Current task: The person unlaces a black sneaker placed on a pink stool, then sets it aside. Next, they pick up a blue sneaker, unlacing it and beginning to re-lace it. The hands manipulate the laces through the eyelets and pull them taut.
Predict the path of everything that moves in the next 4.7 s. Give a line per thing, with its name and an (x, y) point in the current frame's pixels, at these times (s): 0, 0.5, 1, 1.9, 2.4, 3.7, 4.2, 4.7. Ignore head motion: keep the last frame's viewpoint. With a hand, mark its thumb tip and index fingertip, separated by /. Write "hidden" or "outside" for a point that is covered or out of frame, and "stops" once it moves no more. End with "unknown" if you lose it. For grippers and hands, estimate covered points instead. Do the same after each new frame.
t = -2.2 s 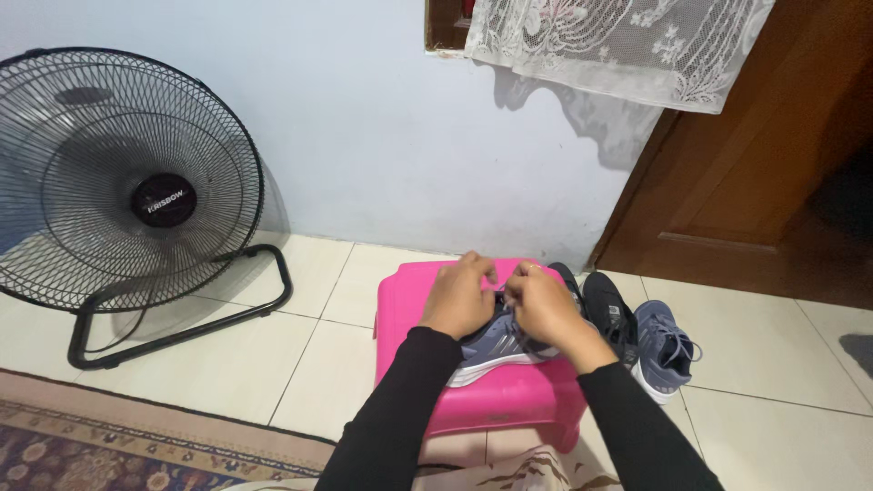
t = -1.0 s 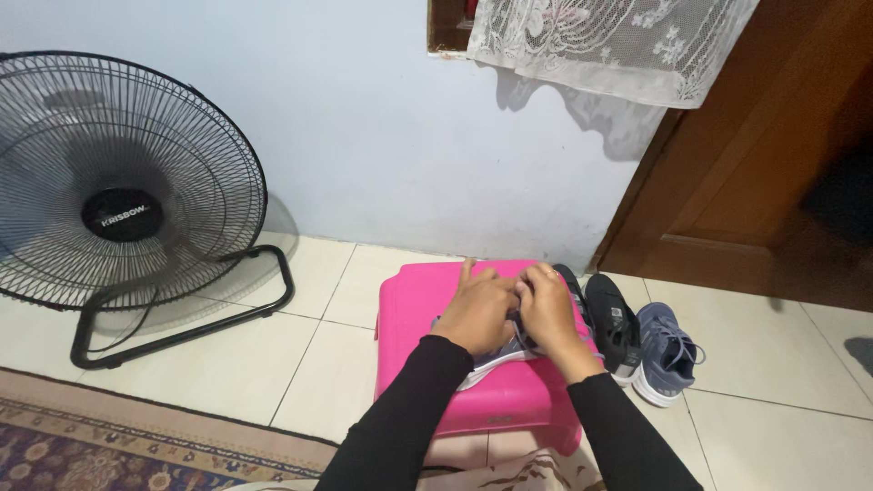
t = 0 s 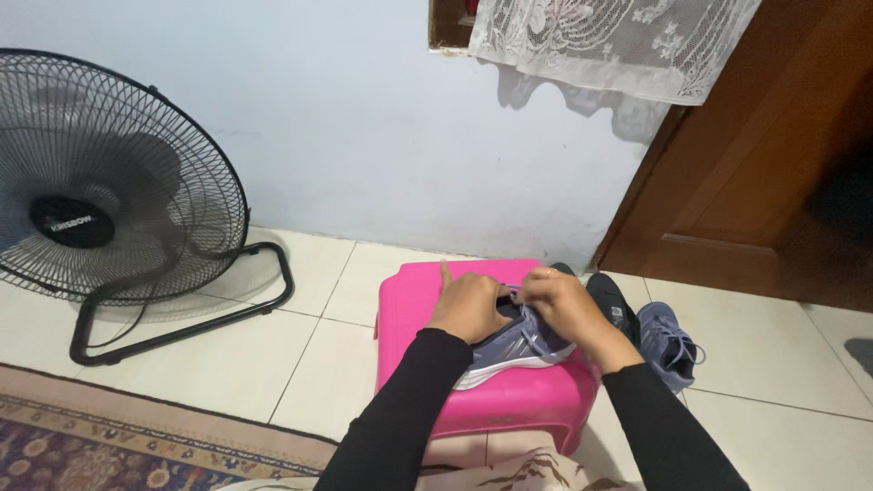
lavender-blue shoelace: (528, 310) (532, 298) (517, 287) (523, 322) (520, 311) (521, 298) (525, 300) (529, 302)
left hand: (515, 322)/(508, 297) (511, 325)/(509, 293) (512, 324)/(505, 291) (502, 321)/(503, 292) (503, 324)/(505, 293) (502, 322)/(504, 293) (494, 310)/(510, 308) (503, 320)/(517, 310)
right hand: (525, 302)/(518, 296) (545, 256)/(536, 267) (517, 300)/(535, 315) (538, 308)/(528, 305) (529, 296)/(523, 291) (532, 275)/(535, 276) (539, 286)/(544, 275) (527, 327)/(532, 328)

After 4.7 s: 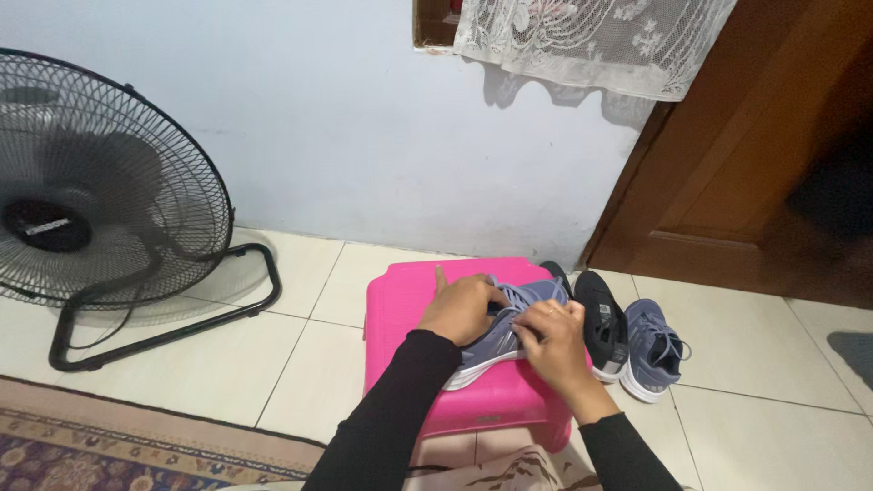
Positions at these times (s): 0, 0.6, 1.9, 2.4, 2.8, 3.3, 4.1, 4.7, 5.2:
lavender-blue shoelace: (516, 301) (505, 294) (497, 286) (502, 286) (504, 285) (489, 289) (516, 287) (501, 295) (503, 296)
left hand: (490, 319)/(504, 309) (488, 301)/(497, 291) (470, 289)/(465, 276) (467, 284)/(461, 283) (470, 288)/(469, 287) (470, 291)/(464, 289) (479, 300)/(481, 289) (488, 289)/(485, 292) (499, 286)/(494, 286)
right hand: (514, 327)/(518, 327) (509, 320)/(508, 295) (516, 275)/(520, 289) (508, 300)/(520, 301) (526, 289)/(521, 282) (493, 300)/(499, 283) (571, 228)/(564, 219) (497, 303)/(515, 311) (504, 309)/(496, 311)

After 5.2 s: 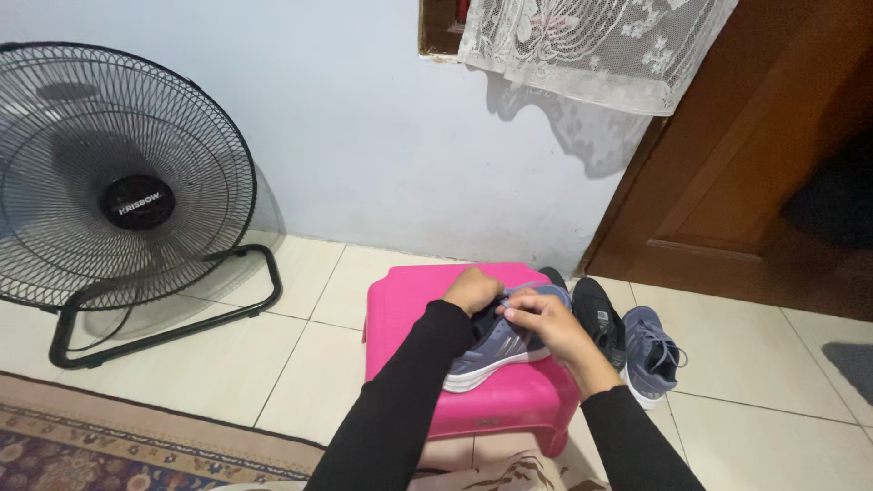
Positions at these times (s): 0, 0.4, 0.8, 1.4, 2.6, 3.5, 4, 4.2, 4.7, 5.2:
blue sneaker with white sole: (503, 341) (507, 338) (504, 337) (509, 332) (505, 316) (501, 326) (508, 324) stops
lavender-blue shoelace: (506, 300) (511, 298) (506, 293) (526, 304) (518, 292) (506, 295) (529, 312) (528, 304) (511, 287) (526, 299)
left hand: (502, 290)/(497, 290) (507, 289)/(501, 293) (462, 251)/(457, 242) (478, 289)/(461, 252) (484, 282)/(472, 274) (495, 286)/(481, 275) (496, 286)/(490, 279) stops
right hand: (507, 312)/(499, 314) (517, 310)/(508, 314) (547, 295)/(541, 318) (552, 314)/(563, 323) (559, 302)/(561, 305) (499, 292)/(507, 287) (560, 270)/(557, 270) (584, 276)/(597, 260) (512, 297)/(521, 299) (536, 284)/(534, 295)

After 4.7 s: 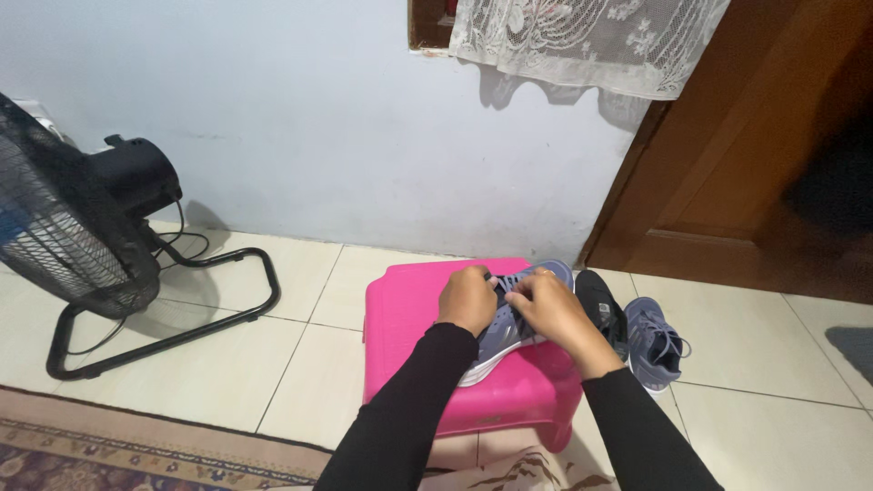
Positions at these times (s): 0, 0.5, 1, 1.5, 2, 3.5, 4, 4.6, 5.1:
blue sneaker with white sole: (505, 326) (508, 322) (515, 322) (509, 322) (514, 311) (513, 325) (511, 326) (512, 322) (505, 327)
lavender-blue shoelace: (510, 286) (526, 298) (534, 298) (515, 288) (527, 293) (527, 301) (521, 300) (524, 304) (509, 289)
right hand: (511, 297)/(521, 298) (536, 283)/(534, 293) (580, 288)/(574, 286) (522, 288)/(527, 285) (579, 318)/(584, 321) (560, 296)/(560, 285) (539, 294)/(538, 293) (596, 294)/(606, 281) (515, 295)/(517, 298)

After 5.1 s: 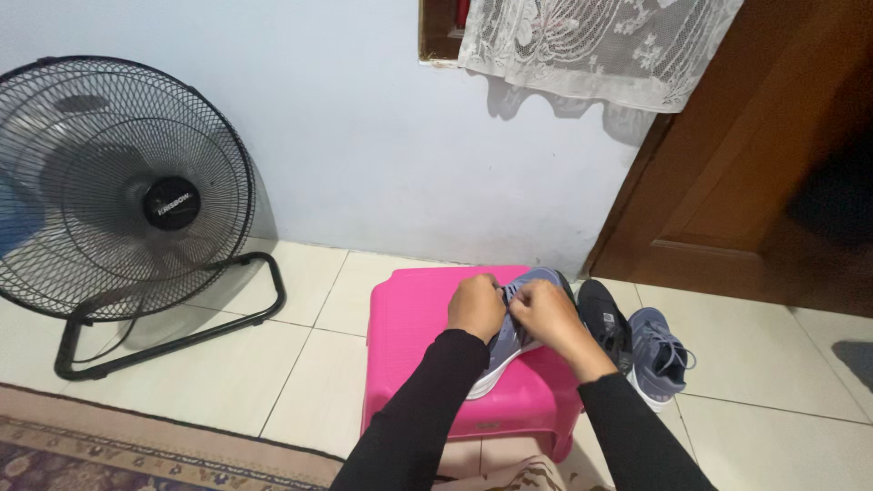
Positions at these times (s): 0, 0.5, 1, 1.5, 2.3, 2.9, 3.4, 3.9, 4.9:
lavender-blue shoelace: (511, 295) (525, 300) (519, 300) (514, 302) (520, 293) (516, 289) (532, 296) (529, 315) (522, 306)
left hand: (502, 290)/(497, 288) (514, 313)/(496, 296) (509, 310)/(496, 296) (506, 307)/(496, 299) (501, 307)/(496, 296) (497, 306)/(494, 298) stops
right hand: (517, 300)/(520, 304) (522, 264)/(528, 280) (511, 278)/(526, 282) (514, 310)/(523, 299) (522, 298)/(540, 298) (520, 306)/(534, 299) (550, 229)/(549, 236) (521, 302)/(515, 302) (531, 308)/(517, 302)

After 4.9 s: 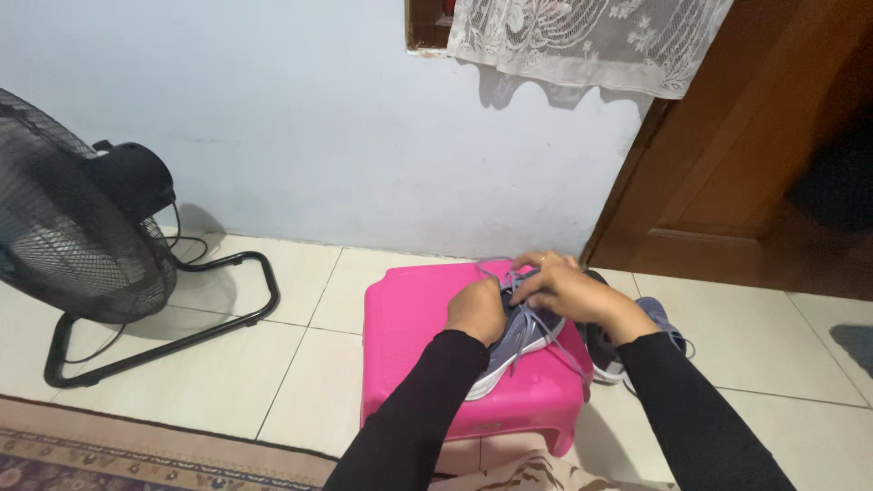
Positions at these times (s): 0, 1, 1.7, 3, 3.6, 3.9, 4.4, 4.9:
lavender-blue shoelace: (522, 304) (526, 294) (534, 302) (526, 296) (538, 314) (533, 313) (521, 292) (530, 284)
left hand: (494, 306)/(493, 297) (492, 307)/(494, 297) (517, 297)/(523, 294) (517, 300)/(521, 298) (520, 300)/(517, 292) (511, 291)/(511, 286) (496, 282)/(501, 283) (512, 293)/(515, 294)
right hand: (532, 306)/(518, 300) (542, 256)/(536, 256) (535, 319)/(540, 319) (538, 325)/(532, 314) (535, 298)/(524, 298) (522, 297)/(512, 295) (532, 272)/(529, 271) (539, 257)/(541, 258)

